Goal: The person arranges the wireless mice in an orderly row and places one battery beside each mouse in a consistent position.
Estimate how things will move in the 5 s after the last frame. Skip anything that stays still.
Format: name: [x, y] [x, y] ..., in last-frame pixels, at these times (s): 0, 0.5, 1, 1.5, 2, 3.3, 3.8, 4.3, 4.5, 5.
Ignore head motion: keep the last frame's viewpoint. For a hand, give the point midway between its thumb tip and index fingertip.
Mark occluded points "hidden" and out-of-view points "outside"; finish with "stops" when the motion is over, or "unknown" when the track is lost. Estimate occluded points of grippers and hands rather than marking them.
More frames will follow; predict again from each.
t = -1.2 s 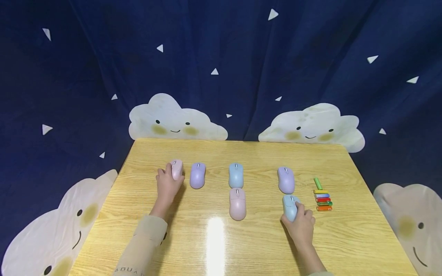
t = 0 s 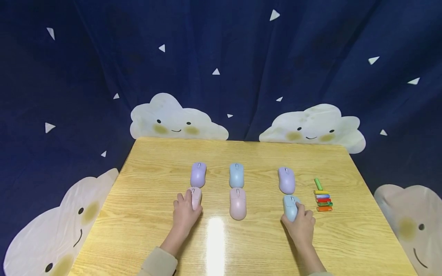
orange battery: [325, 209] [325, 209] [325, 209] [325, 209] [325, 209] [322, 210] [321, 209] [320, 211] [320, 211] [323, 196]
right hand: [293, 210] [293, 210] [293, 210] [293, 209] [305, 200] [322, 209] [321, 209] [319, 210] [319, 210] [320, 193]

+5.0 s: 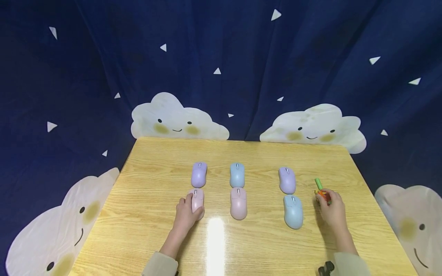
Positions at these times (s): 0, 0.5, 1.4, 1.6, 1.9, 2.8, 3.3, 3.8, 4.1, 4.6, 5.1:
orange battery: [324, 195] [315, 176] [300, 177] [299, 178] [299, 178] [299, 179] stops
right hand: [321, 193] [313, 174] [299, 178] [299, 179] [299, 180] [300, 180] [301, 178] [311, 178] [323, 193] [325, 204] [325, 205]

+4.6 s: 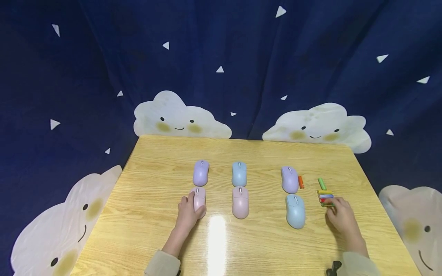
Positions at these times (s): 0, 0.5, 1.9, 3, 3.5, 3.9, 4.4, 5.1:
dark green battery: [327, 205] [327, 206] [327, 208] [279, 164] [259, 170] [254, 173] [250, 174] [249, 173]
right hand: [328, 205] [328, 205] [324, 206] [279, 165] [261, 167] [255, 170] [252, 172] [251, 172]

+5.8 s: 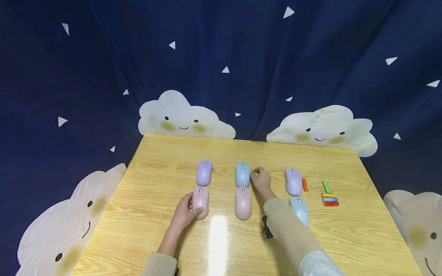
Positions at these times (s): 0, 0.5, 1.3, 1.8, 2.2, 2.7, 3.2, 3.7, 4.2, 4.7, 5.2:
red battery: [331, 204] [331, 204] [331, 204] [331, 204] [331, 204] [330, 205] [329, 206] [327, 207] [327, 208] [326, 200] [303, 180]
right hand: [255, 172] [259, 169] [299, 180] [327, 195] [332, 203] [330, 205] [329, 206] [327, 207] [327, 208] [324, 199] [303, 180]

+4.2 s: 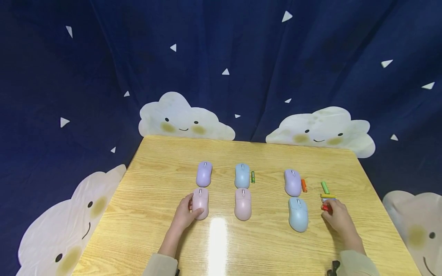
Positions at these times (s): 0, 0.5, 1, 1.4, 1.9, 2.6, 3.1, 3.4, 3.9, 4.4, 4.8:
red battery: [326, 208] [324, 200] [302, 180] [272, 171] [243, 170] [221, 174] [218, 176] [216, 178] [215, 175] stops
right hand: [326, 208] [323, 199] [302, 180] [273, 171] [244, 167] [222, 170] [219, 174] [218, 175] stops

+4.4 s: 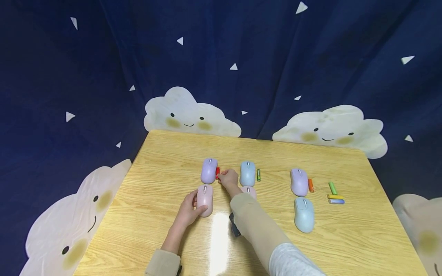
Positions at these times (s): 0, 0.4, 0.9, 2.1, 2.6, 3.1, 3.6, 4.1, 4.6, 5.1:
right hand: [221, 176] [222, 176] [223, 172] [304, 175] [331, 192] [336, 201] [334, 203] [332, 206] [332, 206] [327, 203]

